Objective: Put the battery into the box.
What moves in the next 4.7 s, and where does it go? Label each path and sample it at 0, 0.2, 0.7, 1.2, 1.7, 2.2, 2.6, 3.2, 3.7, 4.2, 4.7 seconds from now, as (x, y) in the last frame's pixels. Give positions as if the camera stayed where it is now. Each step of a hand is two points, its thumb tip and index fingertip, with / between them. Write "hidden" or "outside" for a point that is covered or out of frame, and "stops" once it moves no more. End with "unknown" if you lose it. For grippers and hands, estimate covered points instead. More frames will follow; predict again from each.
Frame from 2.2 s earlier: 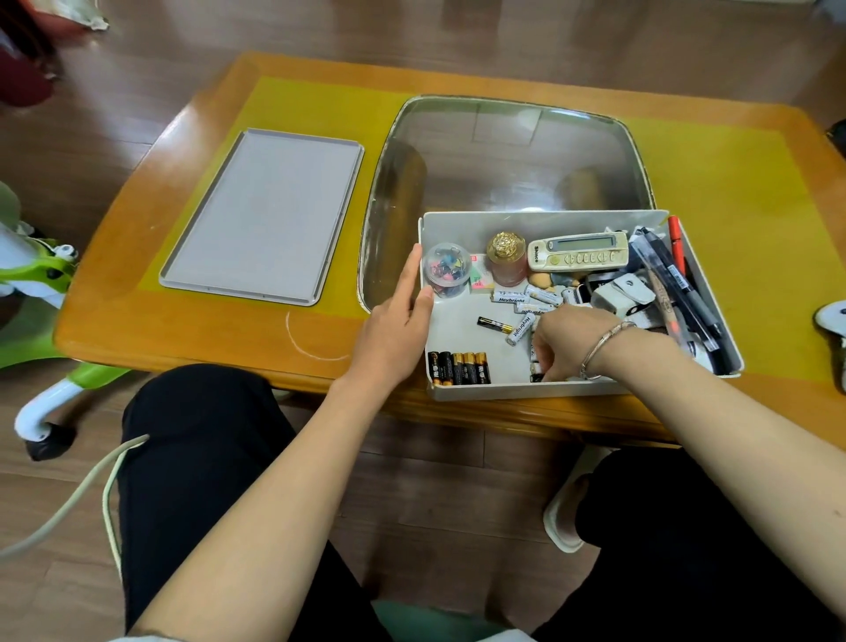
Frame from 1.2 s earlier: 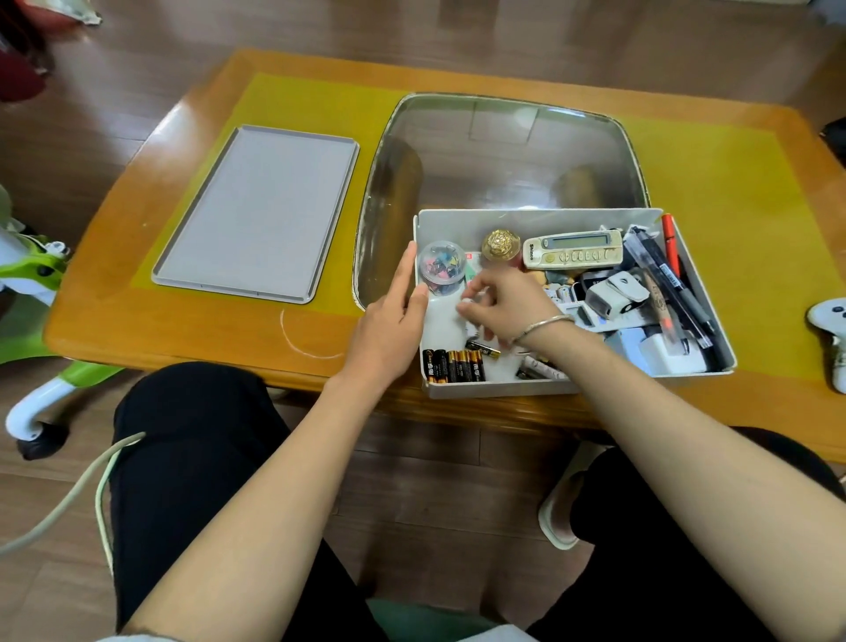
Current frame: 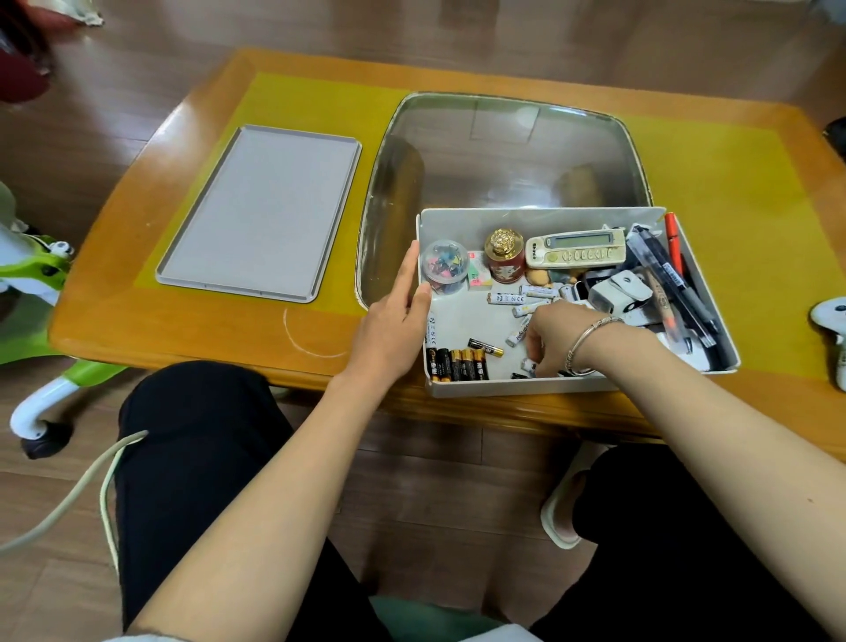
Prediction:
white battery: (529, 365) (522, 357) (461, 317) (442, 330) stops
white battery: (505, 298) (505, 298) (505, 298) (505, 298) (505, 298) (505, 298) (497, 302) (451, 327) stops
right hand: (532, 366)/(538, 363) (526, 365)/(535, 360) (464, 325)/(470, 322) (438, 319)/(445, 306) (503, 355)/(499, 344) (515, 314)/(506, 303) (498, 295)/(498, 290) (459, 325)/(451, 312) (463, 319)/(441, 302) (516, 326)/(531, 316) (526, 326)/(535, 292)

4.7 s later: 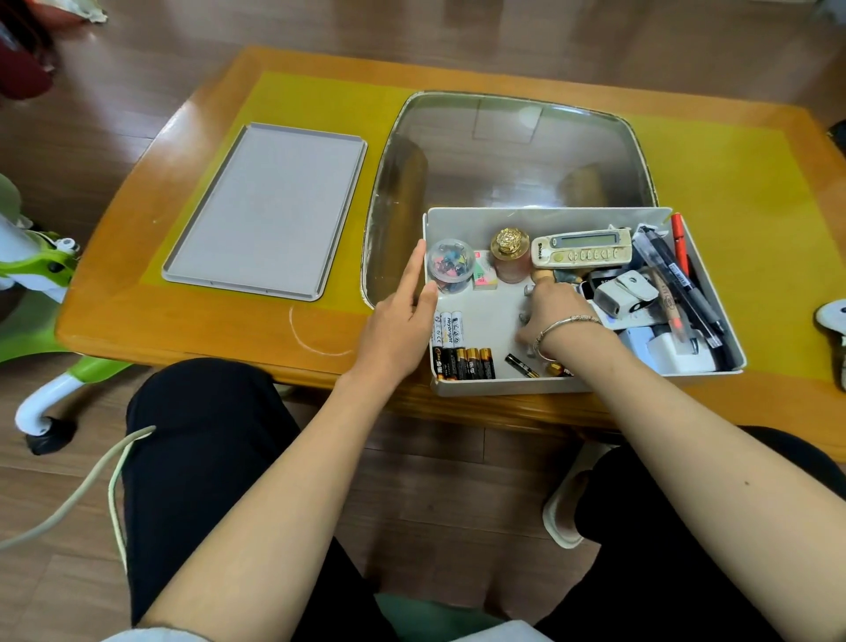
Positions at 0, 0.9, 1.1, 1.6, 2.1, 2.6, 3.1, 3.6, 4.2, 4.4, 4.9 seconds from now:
white battery: (527, 315) (468, 329) stops
white battery: hidden hidden hidden hidden hidden (532, 312) (532, 312) (532, 312) (532, 312) (536, 314) (498, 299)
thin black and gold battery: (520, 365) (520, 365) (520, 365) (520, 365) (521, 338) (544, 362) stops
black and gold battery: (559, 369) (559, 369) (559, 369) (559, 369) (559, 369) (559, 369) (563, 364) (513, 358) (497, 363) stops
right hand: (532, 325)/(541, 291) (476, 318)/(469, 309) (475, 318)/(466, 307) (523, 375)/(521, 355) (525, 351)/(532, 341) (531, 354)/(524, 335) (560, 367)/(569, 361) (502, 350)/(503, 335) (536, 321)/(530, 314) (547, 312)/(539, 304) (493, 304)/(493, 287)

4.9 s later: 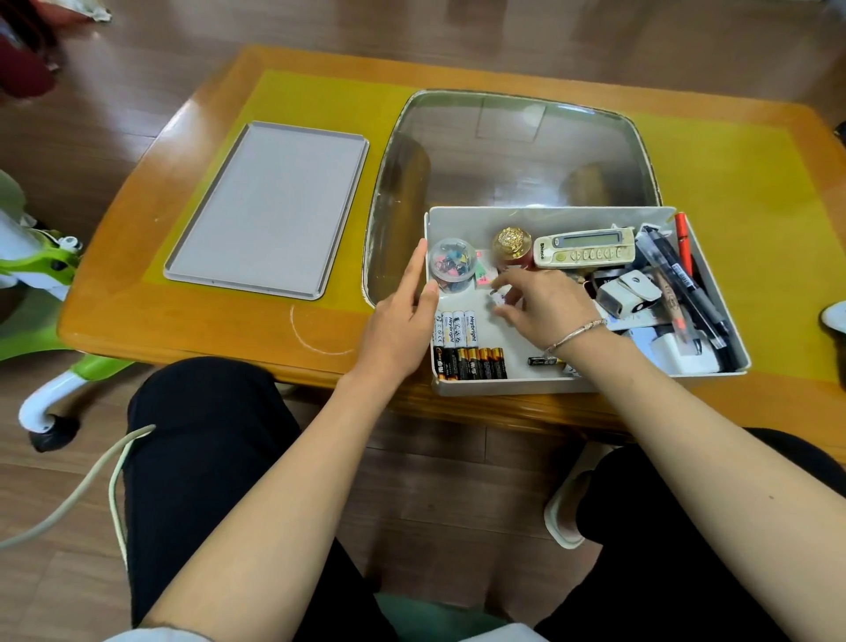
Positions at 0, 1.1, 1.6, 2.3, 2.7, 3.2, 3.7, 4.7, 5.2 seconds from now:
white battery: (500, 299) (481, 329) stops
white battery: (542, 291) (542, 291) (526, 295) (494, 326) stops
white battery: hidden hidden hidden hidden (528, 348) (538, 329) (504, 327) (512, 330) (512, 330)
white battery: hidden hidden hidden hidden (578, 371) (578, 371) (578, 371) (578, 371) (562, 357)
right hand: (494, 304)/(495, 287) (559, 294)/(545, 282) (518, 293)/(523, 288) (510, 320)/(497, 309) (518, 319)/(518, 306) (536, 329)/(552, 330) (512, 334)/(500, 309) (575, 326)/(567, 325) (563, 362)/(585, 361)

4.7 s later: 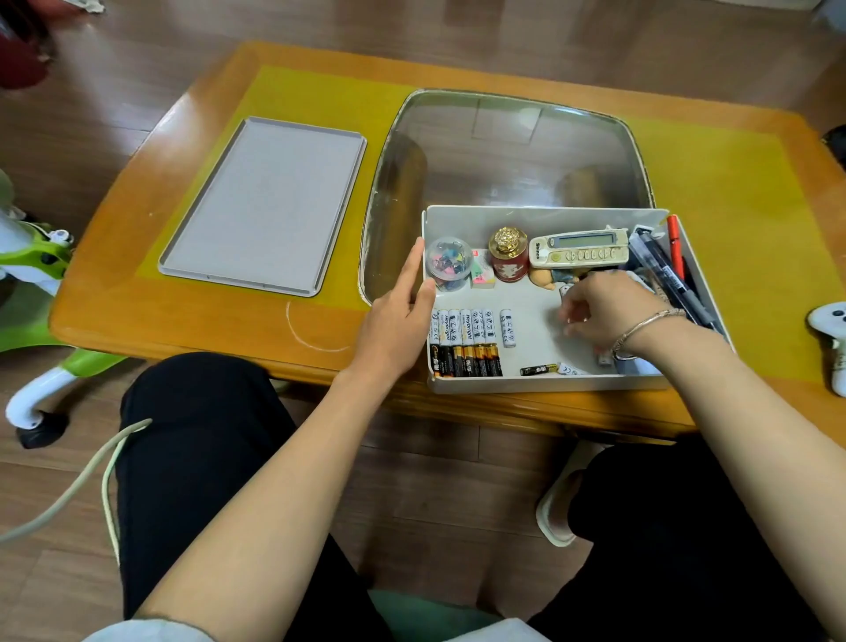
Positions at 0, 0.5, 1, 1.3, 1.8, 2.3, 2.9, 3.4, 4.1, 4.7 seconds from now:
white battery: (572, 369) (557, 355) (517, 359) (506, 360) stops
white battery: hidden hidden hidden hidden hidden hidden (605, 355) (605, 355) (564, 356) (529, 356)
right hand: (570, 325)/(562, 324) (558, 361)/(579, 359) (507, 374)/(520, 354) (517, 344)/(530, 325) (503, 338)/(505, 323) (512, 331)/(504, 308) (568, 302)/(563, 293) (575, 301)/(565, 297) (595, 360)/(590, 370) (558, 371)/(545, 353)

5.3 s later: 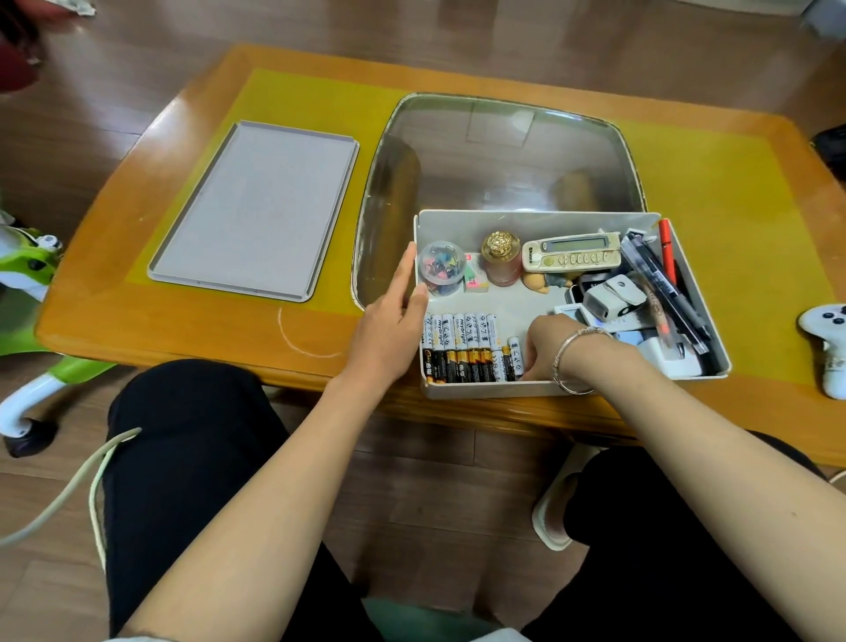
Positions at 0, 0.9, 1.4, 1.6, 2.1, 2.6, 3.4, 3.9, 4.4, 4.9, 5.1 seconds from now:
white battery: (516, 357) (523, 331) (516, 319) (510, 320) (508, 354) (509, 364) stops
white battery: hidden hidden hidden hidden hidden hidden (582, 374) (558, 367) (523, 339) (507, 319) (504, 330)
thin black and gold battery: (508, 363) (505, 345) (536, 371) (543, 373) stops
right hand: (516, 377)/(531, 366) (503, 347)/(509, 333) (545, 370)/(531, 369) (517, 336)/(518, 318) (513, 362)/(504, 343) (533, 360)/(507, 346) (620, 363)/(587, 383) (565, 368)/(555, 377) (537, 342)/(529, 341) (510, 312)/(504, 305) (509, 316)/(502, 308)

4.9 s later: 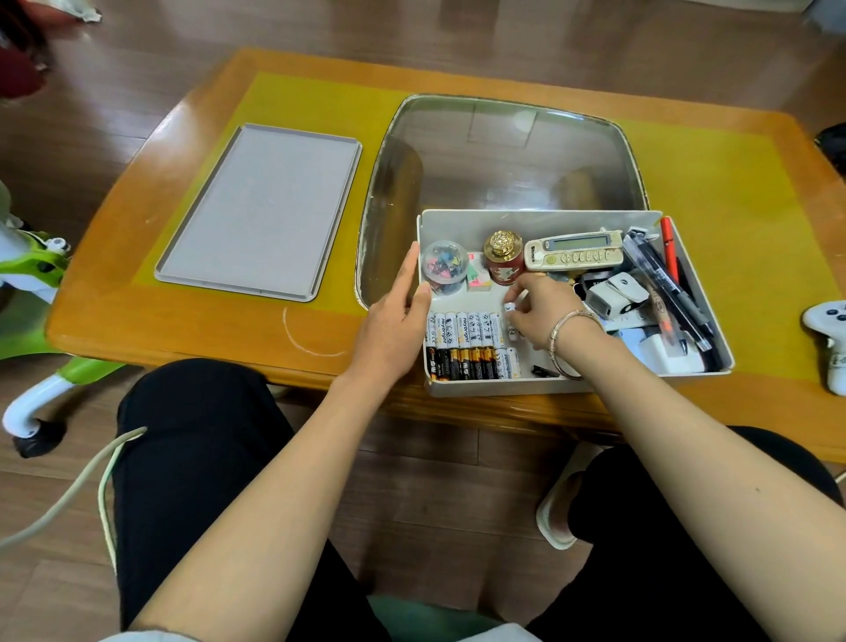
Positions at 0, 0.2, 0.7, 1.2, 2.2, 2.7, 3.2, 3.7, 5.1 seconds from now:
thin black and gold battery: (545, 372) (545, 372) (545, 372) (545, 372) (544, 351) (544, 340) (538, 353) (532, 365) (524, 330)
left hand: (427, 282)/(413, 240) (426, 281)/(414, 238) (427, 281)/(414, 238) (425, 280)/(415, 240) (427, 277)/(419, 238) (448, 295)/(426, 228) (445, 301)/(443, 248) (452, 301)/(455, 272) (522, 351)/(500, 304)
right hand: (513, 311)/(507, 304) (512, 314)/(505, 307) (507, 325)/(501, 309) (516, 327)/(506, 305) (543, 363)/(533, 348) (529, 345)/(533, 338) (529, 350)/(528, 355) (532, 358)/(527, 358) (525, 334)/(514, 313)

